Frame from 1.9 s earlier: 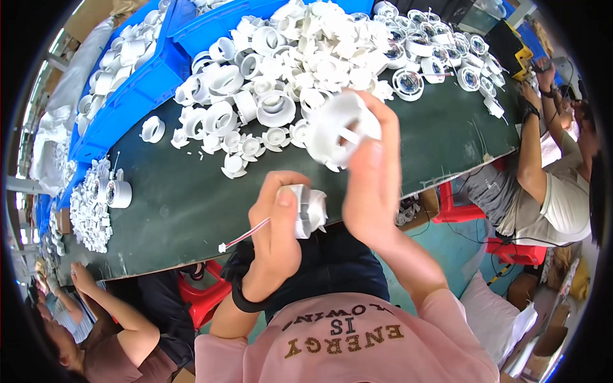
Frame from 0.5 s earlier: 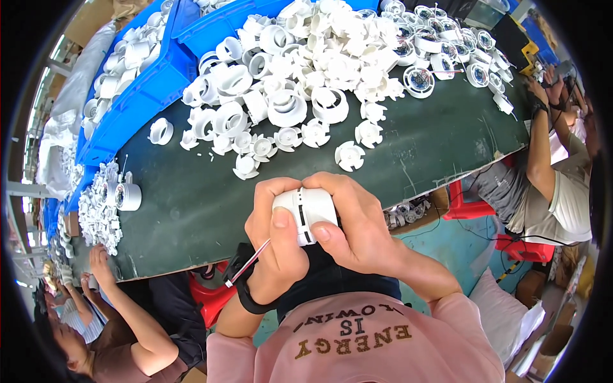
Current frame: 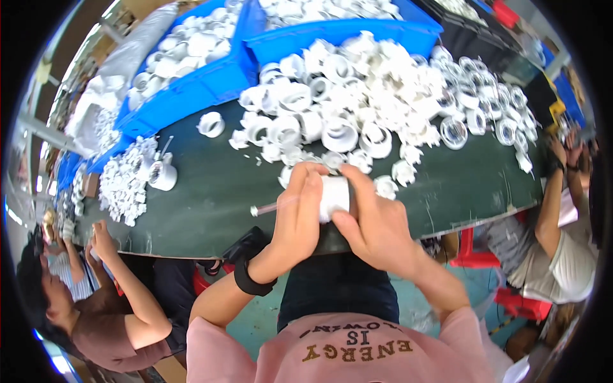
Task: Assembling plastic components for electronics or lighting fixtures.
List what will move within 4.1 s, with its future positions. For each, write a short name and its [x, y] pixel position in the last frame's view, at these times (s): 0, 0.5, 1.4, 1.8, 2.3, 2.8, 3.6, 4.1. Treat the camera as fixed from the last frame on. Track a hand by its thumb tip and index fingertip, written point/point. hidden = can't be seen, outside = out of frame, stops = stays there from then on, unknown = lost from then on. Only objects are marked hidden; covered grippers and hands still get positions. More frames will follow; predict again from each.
wired lens module: [316, 199] [360, 142] [366, 226] [379, 236] [321, 224] [176, 201] [184, 192] [184, 192]
white plastic ring: [334, 198] [339, 139] [347, 229] hidden hidden hidden hidden hidden
white outer housing with bracket: hidden hidden [332, 231] [354, 236] [309, 220] [188, 204] [195, 197] [195, 197]
wired lens module: [453, 132] [453, 132] [453, 132] [453, 132] [453, 132] [457, 149] [442, 125] [458, 150]
left hand: [316, 177]/[324, 175] [240, 49]/[215, 35] [342, 257]/[352, 201] [358, 250]/[358, 207] [319, 230]/[305, 193] [170, 202]/[161, 191] [419, 166]/[422, 157] [416, 164]/[422, 153]
right hand: [343, 216]/[352, 172] [346, 161]/[358, 127] [377, 247]/[362, 198] [379, 266]/[384, 209] [395, 224]/[403, 186] [451, 160]/[457, 133] [446, 135]/[447, 110] [459, 158]/[460, 132]

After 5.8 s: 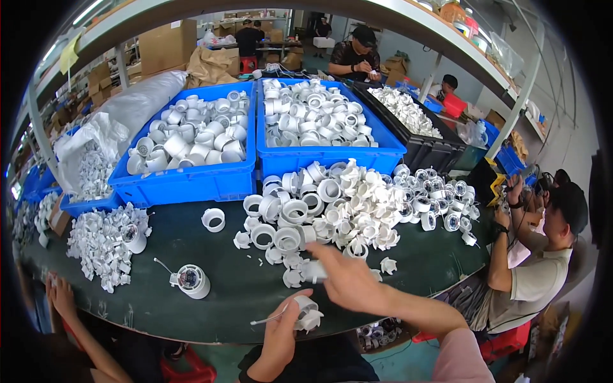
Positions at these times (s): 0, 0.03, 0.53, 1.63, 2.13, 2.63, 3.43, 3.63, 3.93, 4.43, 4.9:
wired lens module: [303, 310] [302, 310] [311, 314] [332, 325] [348, 302] [341, 316] [348, 327] [344, 328] [337, 333] [314, 321] [216, 300]
white plastic ring: [315, 271] [314, 279] [333, 312] [344, 323] [341, 291] [327, 320] hidden hidden hidden hidden hidden
white outer housing with bracket: hidden hidden hidden hidden hidden [179, 134] [329, 328] [328, 329] [321, 335] [304, 314] [231, 302]
left hand: [292, 303]/[306, 293] [291, 302]/[304, 292] [306, 303]/[309, 297] [325, 321]/[329, 306] [273, 206]/[265, 187] [192, 132]/[182, 134] [336, 333]/[324, 304] [344, 343]/[319, 307] [339, 355]/[309, 313] [305, 314]/[290, 295] [214, 287]/[218, 284]
right hand: [327, 278]/[314, 247] [326, 289]/[306, 253] [335, 325]/[328, 289] [337, 359]/[340, 302] [338, 308]/[341, 278] [332, 337]/[327, 295] [344, 350]/[349, 305] [339, 352]/[348, 303] [334, 352]/[334, 310] [323, 344]/[334, 297] [422, 220]/[431, 206]

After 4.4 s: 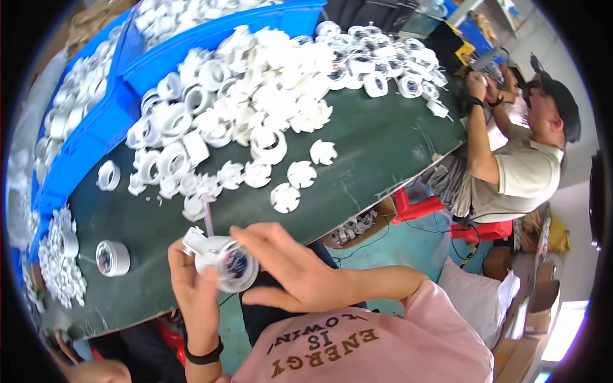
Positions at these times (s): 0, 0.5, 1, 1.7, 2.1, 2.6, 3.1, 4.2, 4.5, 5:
wired lens module: [234, 263] [140, 265] [111, 251] stops
white outer housing with bracket: [216, 259] [153, 261] [126, 252] stops
wired lens module: [375, 85] [386, 80] [334, 141] [319, 156] [221, 261] [209, 270] [190, 261] [209, 258] [214, 266] [193, 238]
white pronged cap: [323, 152] [323, 152] [323, 152] [274, 211] [249, 244] [240, 250] [221, 232] hidden hidden hidden
white plastic ring: [268, 146] [268, 146] [268, 146] [268, 146] [268, 146] [256, 130] [225, 174] [235, 243] [242, 252] [213, 224]
left hand: [212, 262]/[198, 234] [127, 255]/[138, 244] [134, 266]/[115, 248] [296, 272]/[269, 234] [240, 260]/[230, 228] [186, 239]/[224, 235] [163, 240]/[197, 228] [191, 240]/[215, 225] [199, 253]/[220, 234] [196, 221]/[201, 211]
right hand: [249, 297]/[238, 230] [373, 86]/[384, 69] [341, 149]/[333, 120] [323, 183]/[329, 119] [304, 188]/[262, 154] [274, 147]/[245, 117] [237, 208]/[216, 155] [239, 263]/[217, 208] [243, 272]/[227, 221] [239, 255]/[219, 194]

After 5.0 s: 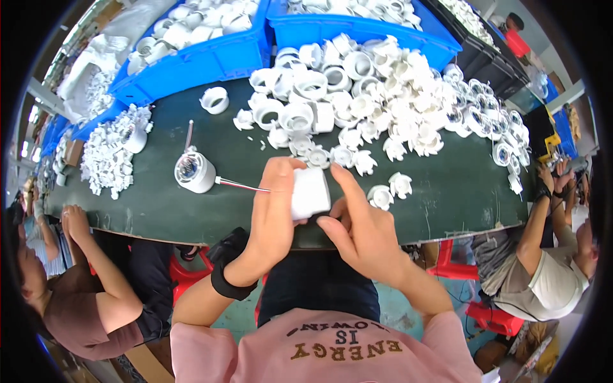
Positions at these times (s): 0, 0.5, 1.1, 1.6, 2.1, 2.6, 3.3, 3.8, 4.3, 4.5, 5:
wired lens module: [292, 194] [381, 197] [340, 195] [346, 239] [314, 223] [190, 180] [198, 162] stops
white plastic ring: [313, 191] [359, 193] [305, 190] [326, 236] hidden hidden hidden hidden hidden hidden hidden
white outer housing with bracket: hidden hidden [285, 139] [304, 228] [292, 206] [198, 184] [207, 169] stops
wired lens module: hidden hidden hidden hidden hidden [471, 120] [414, 183] [413, 184] [338, 228] [266, 210] [251, 224]
white pronged cap: [400, 185] [400, 185] [400, 185] [400, 185] [400, 185] [400, 185] [400, 185] [400, 185] [323, 207] [291, 216] [276, 223]
white plastic ring: [323, 117] [323, 117] [323, 117] [323, 117] [323, 117] [323, 117] [323, 117] [323, 117] [323, 117] [323, 117] [333, 182]
left hand: [304, 181]/[304, 176] [235, 32]/[212, 28] [276, 160]/[293, 90] [318, 231]/[331, 194] [315, 219]/[305, 179] [190, 170]/[193, 163] [242, 202]/[233, 171] [269, 208]/[265, 175] [343, 252]/[330, 191] [267, 216]/[274, 181] [228, 195]/[264, 186]
right hand: [321, 229]/[334, 169] [370, 201]/[374, 161] [332, 231]/[348, 160] [334, 270]/[354, 208] [337, 249]/[358, 199] [473, 126]/[477, 108] [413, 193]/[415, 163] [409, 193]/[412, 165] [340, 244]/[324, 208] [338, 170]/[329, 123] [335, 209]/[333, 156]

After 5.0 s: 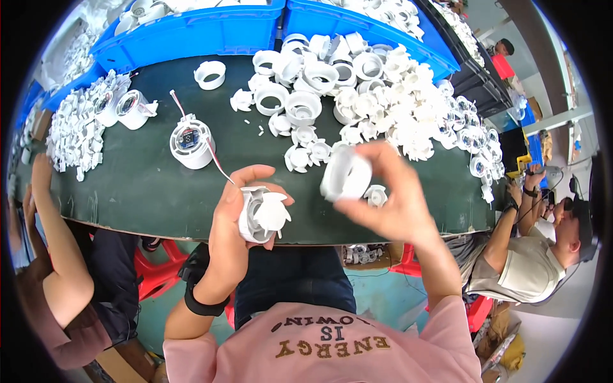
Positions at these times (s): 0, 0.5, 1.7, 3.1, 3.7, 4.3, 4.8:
wired lens module: [256, 214] [322, 226] [386, 204] [358, 236] [342, 242] [204, 195] [162, 151]
white plastic ring: [346, 175] [343, 228] [391, 183] [338, 235] hidden hidden hidden
white outer housing with bracket: hidden hidden hidden [302, 232] [310, 244] [209, 185] [171, 159]
wired lens module: hidden hidden hidden hidden hidden [440, 128] [451, 161]
left hand: [235, 180]/[269, 173] [319, 205]/[318, 203] [383, 222]/[387, 152] [331, 252]/[309, 179] [340, 265]/[320, 202] [197, 158]/[208, 157] [147, 130]/[146, 126]
right hand: [343, 202]/[349, 149] [344, 240]/[343, 200] [365, 220]/[398, 162] [339, 266]/[343, 204] [327, 264]/[328, 221] [438, 140]/[447, 128] [446, 167]/[447, 143]

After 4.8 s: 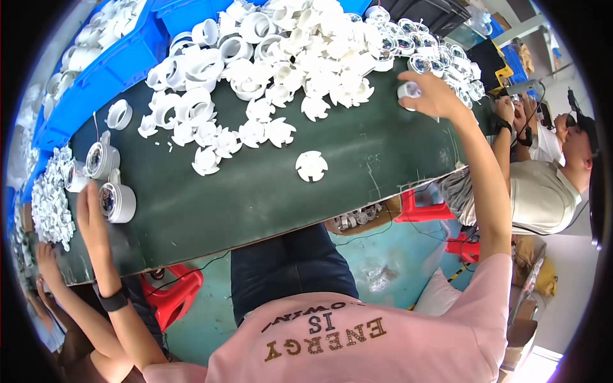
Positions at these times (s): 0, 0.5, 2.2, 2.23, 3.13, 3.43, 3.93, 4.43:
wired lens module: [410, 94] [334, 160] [185, 232] [186, 227] [238, 232] [237, 243] [218, 252] [291, 185]
white pronged cap: [310, 166] [310, 166] [205, 249] [208, 245] hidden hidden hidden hidden
white plastic ring: hidden hidden [222, 107] [227, 137] [268, 227] [266, 237] [245, 247] [292, 162]
left hand: [91, 190]/[93, 184] [210, 242]/[205, 227] [152, 216]/[196, 202] [148, 211]/[196, 190] [233, 226]/[241, 199] [231, 238]/[238, 207] [217, 254]/[217, 207] [219, 111]/[209, 71]
right hand: [405, 102]/[399, 75] [334, 179]/[337, 131] [242, 113]/[234, 118] [249, 132]/[239, 141] [273, 203]/[260, 210] [274, 222]/[265, 213] [250, 233]/[240, 216] [273, 195]/[294, 134]

